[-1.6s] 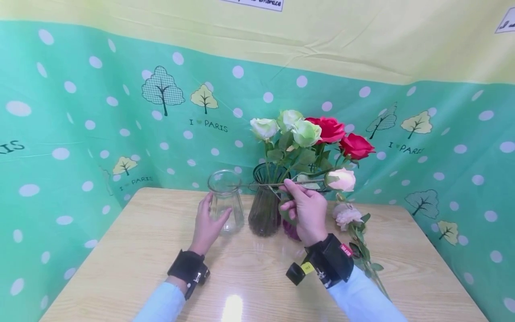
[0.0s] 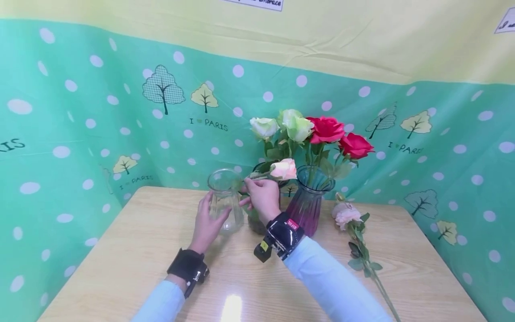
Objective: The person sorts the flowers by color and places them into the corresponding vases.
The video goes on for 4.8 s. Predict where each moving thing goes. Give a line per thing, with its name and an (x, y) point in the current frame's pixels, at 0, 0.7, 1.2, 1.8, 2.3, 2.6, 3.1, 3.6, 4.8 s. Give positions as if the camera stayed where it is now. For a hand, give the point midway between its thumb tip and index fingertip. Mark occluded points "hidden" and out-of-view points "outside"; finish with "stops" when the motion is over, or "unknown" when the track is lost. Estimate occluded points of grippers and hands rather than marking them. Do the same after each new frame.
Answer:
single pale pink rose: (280, 170) (273, 178) (265, 186) stops
pink multi-bloom flower stem: (355, 233) (355, 233) (355, 233) (355, 233) (355, 233) (355, 233) (352, 232) (342, 236) (346, 229)
right hand: (241, 180) (240, 190) (286, 207) (372, 235) (373, 242) (368, 244) (362, 245) (353, 251) (350, 244)

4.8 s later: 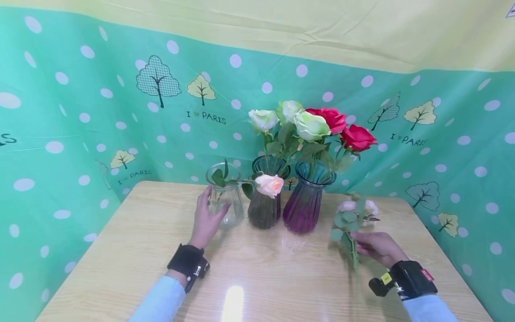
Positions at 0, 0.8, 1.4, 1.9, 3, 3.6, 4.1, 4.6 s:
pink multi-bloom flower stem: (348, 225) (391, 204) (375, 205) (352, 205) (308, 182) (285, 173) (273, 169) (261, 165)
right hand: (350, 238) (360, 207) (338, 201) (316, 194) (272, 171) (256, 166) unknown

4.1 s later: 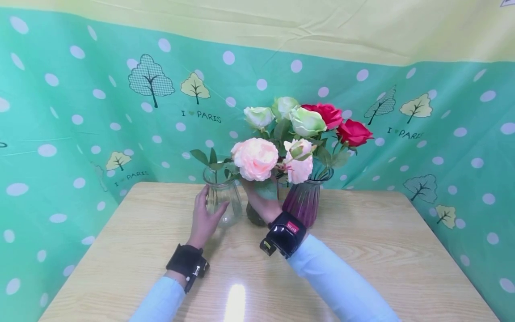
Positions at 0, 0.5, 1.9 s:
pink multi-bloom flower stem: (269, 167) (258, 164) (246, 167)

